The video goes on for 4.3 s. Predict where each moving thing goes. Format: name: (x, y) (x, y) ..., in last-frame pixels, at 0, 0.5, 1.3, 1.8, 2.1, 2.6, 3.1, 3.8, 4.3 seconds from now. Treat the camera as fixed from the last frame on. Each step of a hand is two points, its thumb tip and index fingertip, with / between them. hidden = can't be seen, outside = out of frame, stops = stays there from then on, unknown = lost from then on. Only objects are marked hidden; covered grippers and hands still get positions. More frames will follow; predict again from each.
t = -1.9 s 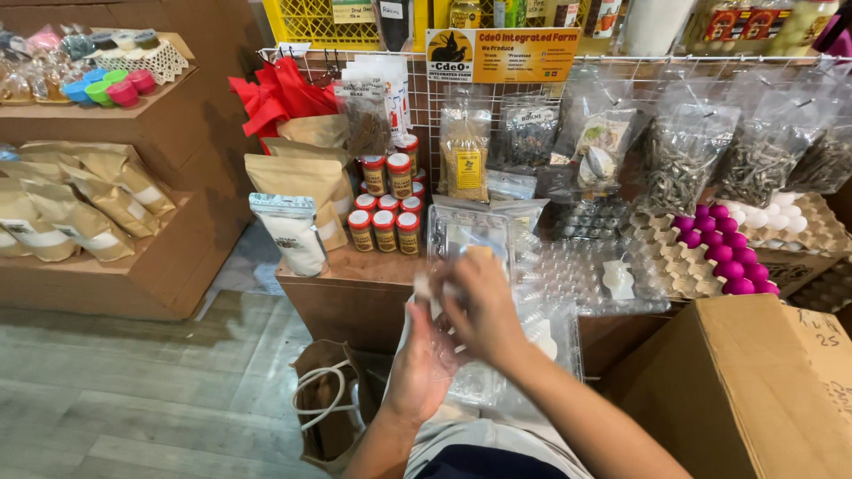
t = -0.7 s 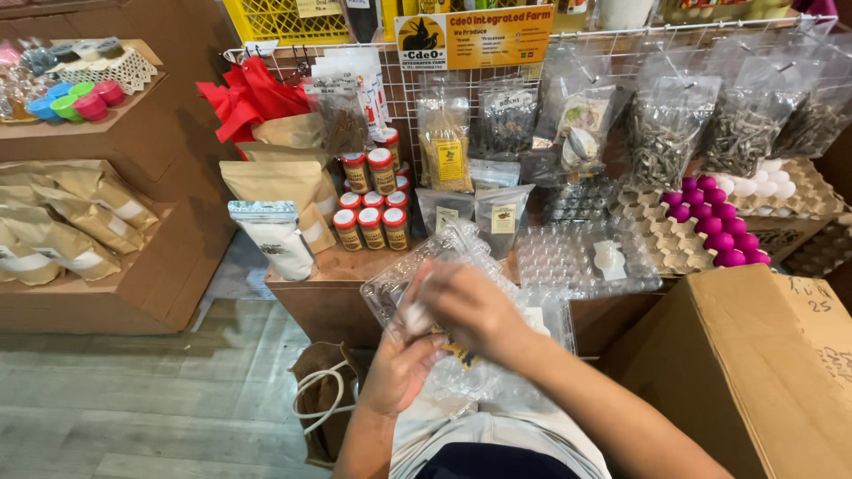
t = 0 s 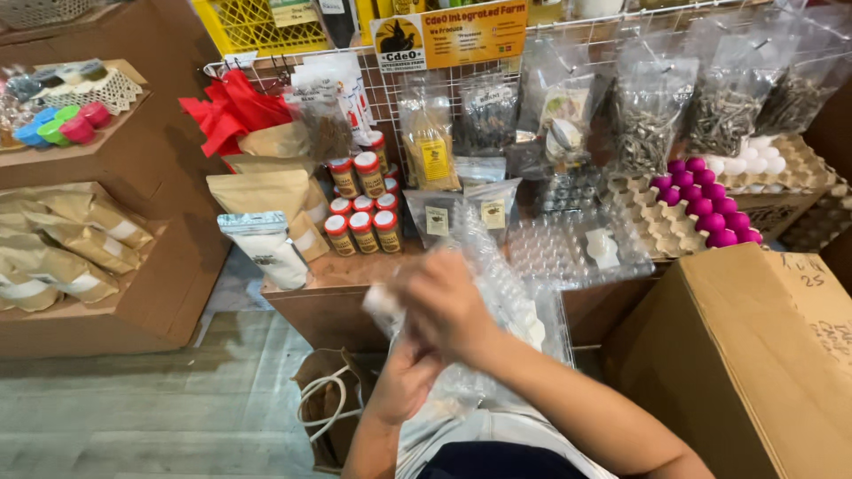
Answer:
clear plastic quail egg carton with yellow label: (459, 293) (431, 297) (452, 281) (426, 274) (424, 280) (450, 281) (449, 276) (426, 273) (431, 277)
white tissue: (382, 299) (444, 263) (449, 317) (415, 304) (440, 286) (420, 298) (391, 286) (421, 288) (433, 257)
left hand: (453, 364)/(439, 312) (404, 340)/(417, 278) (378, 295)/(428, 281) (372, 312)/(420, 290) (370, 309)/(415, 294) (386, 305)/(436, 298) (402, 303)/(439, 285) (392, 307)/(426, 286) (391, 308)/(420, 298)
right hand: (406, 298)/(396, 298) (460, 272)/(451, 266) (466, 323)/(464, 327) (438, 294)/(431, 295) (462, 278)/(455, 283) (441, 310)/(435, 306) (423, 302)/(405, 297) (425, 313)/(419, 302) (445, 290)/(440, 279)

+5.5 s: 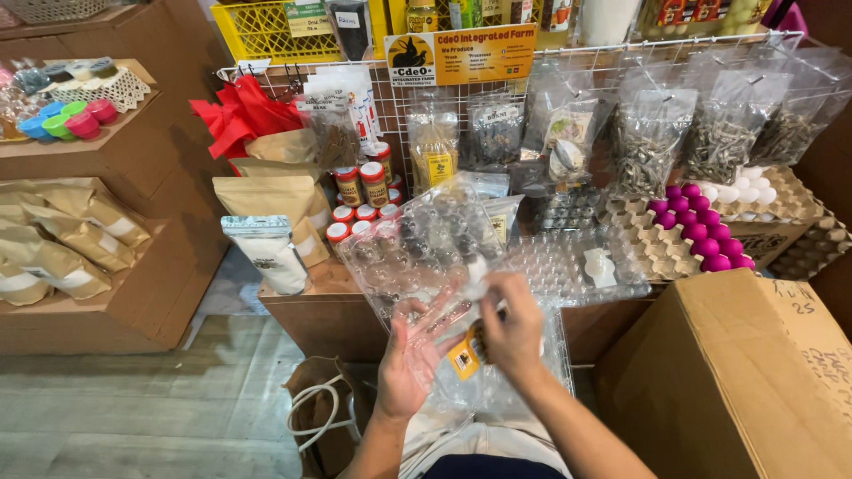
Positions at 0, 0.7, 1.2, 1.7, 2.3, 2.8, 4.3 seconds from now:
clear plastic quail egg carton with yellow label: (439, 282) (435, 284) (459, 281) (452, 295) (463, 289) (456, 296) (447, 298)
white tissue: (475, 279) (495, 255) (423, 308) (489, 243) (390, 304) (475, 251) (441, 241)
left hand: (400, 327)/(427, 320) (393, 329)/(423, 323) (402, 323)/(441, 303) (398, 322)/(426, 315) (411, 329)/(413, 296) (419, 333)/(418, 283) (408, 312)/(422, 282)
right hand: (482, 298)/(479, 299) (503, 273)/(500, 267) (444, 312)/(431, 308) (512, 244)/(513, 242) (400, 321)/(391, 312) (503, 246)/(495, 237) (458, 257)/(441, 261)

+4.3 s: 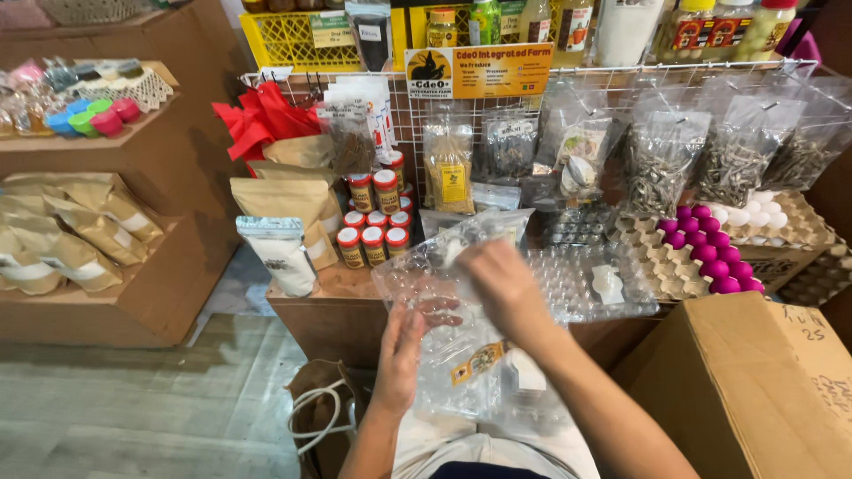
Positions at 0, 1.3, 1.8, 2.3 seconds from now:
clear plastic quail egg carton with yellow label: (459, 309) (463, 338) (481, 309) (453, 369)
white tissue: (455, 253) (444, 282) (525, 228) (430, 318)
left hand: (420, 321)/(434, 292) (448, 348)/(430, 297) (427, 382)/(436, 296) (461, 357)/(460, 359)
right hand: (472, 269)/(455, 272) (485, 283)/(481, 282) (525, 233)/(525, 217) (445, 309)/(452, 308)

